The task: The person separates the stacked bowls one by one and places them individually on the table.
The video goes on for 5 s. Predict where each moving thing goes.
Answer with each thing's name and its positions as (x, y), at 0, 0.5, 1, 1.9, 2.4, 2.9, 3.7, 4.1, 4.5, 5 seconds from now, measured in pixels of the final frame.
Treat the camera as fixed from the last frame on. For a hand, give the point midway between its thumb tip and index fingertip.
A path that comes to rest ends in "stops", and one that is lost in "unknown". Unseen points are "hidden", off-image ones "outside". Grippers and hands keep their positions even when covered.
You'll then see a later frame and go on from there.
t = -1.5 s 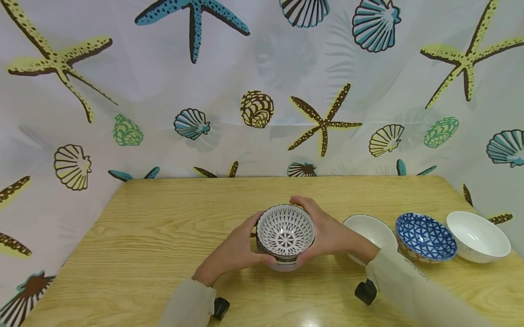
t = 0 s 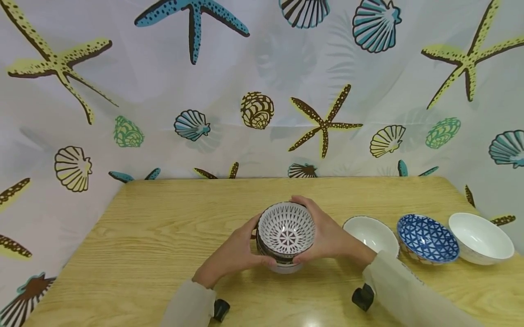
black-and-white patterned bowl: (287, 230) (298, 225) (314, 224) (347, 241) (367, 260) (377, 280) (382, 294) (383, 293) (388, 297) (391, 298)
right hand: (276, 220) (287, 217) (301, 216) (330, 230) (347, 247) (356, 264) (359, 271) (359, 271) (363, 274) (367, 277)

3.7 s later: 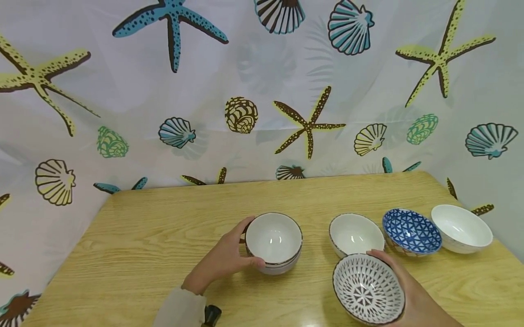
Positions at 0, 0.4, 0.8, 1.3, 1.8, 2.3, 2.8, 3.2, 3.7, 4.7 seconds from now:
right hand: (346, 268) (347, 268) (351, 271) (355, 274) (357, 273) (344, 257) (299, 235) (279, 229) (267, 231) (260, 232)

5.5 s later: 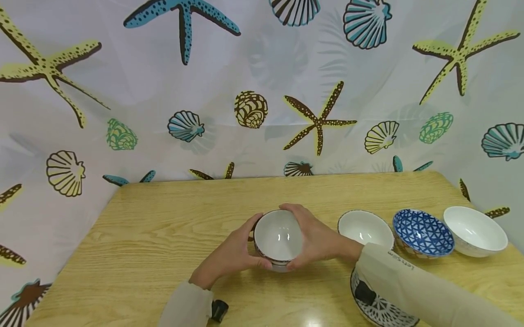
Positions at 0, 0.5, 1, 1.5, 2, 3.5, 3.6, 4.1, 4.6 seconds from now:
white bowl with brown rim: (279, 237) (280, 237) (280, 237) (284, 230) (296, 221) (408, 234) (415, 239) (449, 262) (459, 282)
purple bowl: (279, 268) (280, 268) (281, 268) (281, 261) (278, 251) (282, 244) stops
right hand: (267, 228) (268, 227) (269, 228) (273, 220) (283, 213) (383, 224) (390, 229) (419, 250) (427, 266)

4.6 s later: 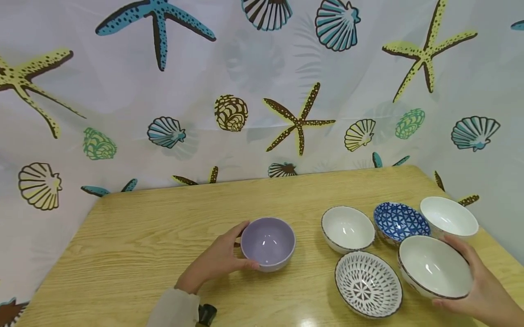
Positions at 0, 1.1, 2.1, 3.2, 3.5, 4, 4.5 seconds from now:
white bowl with brown rim: (435, 269) (434, 280) (431, 276) (428, 272) stops
right hand: (405, 256) (403, 266) (401, 260) (383, 242) (393, 243) (399, 252) (398, 253)

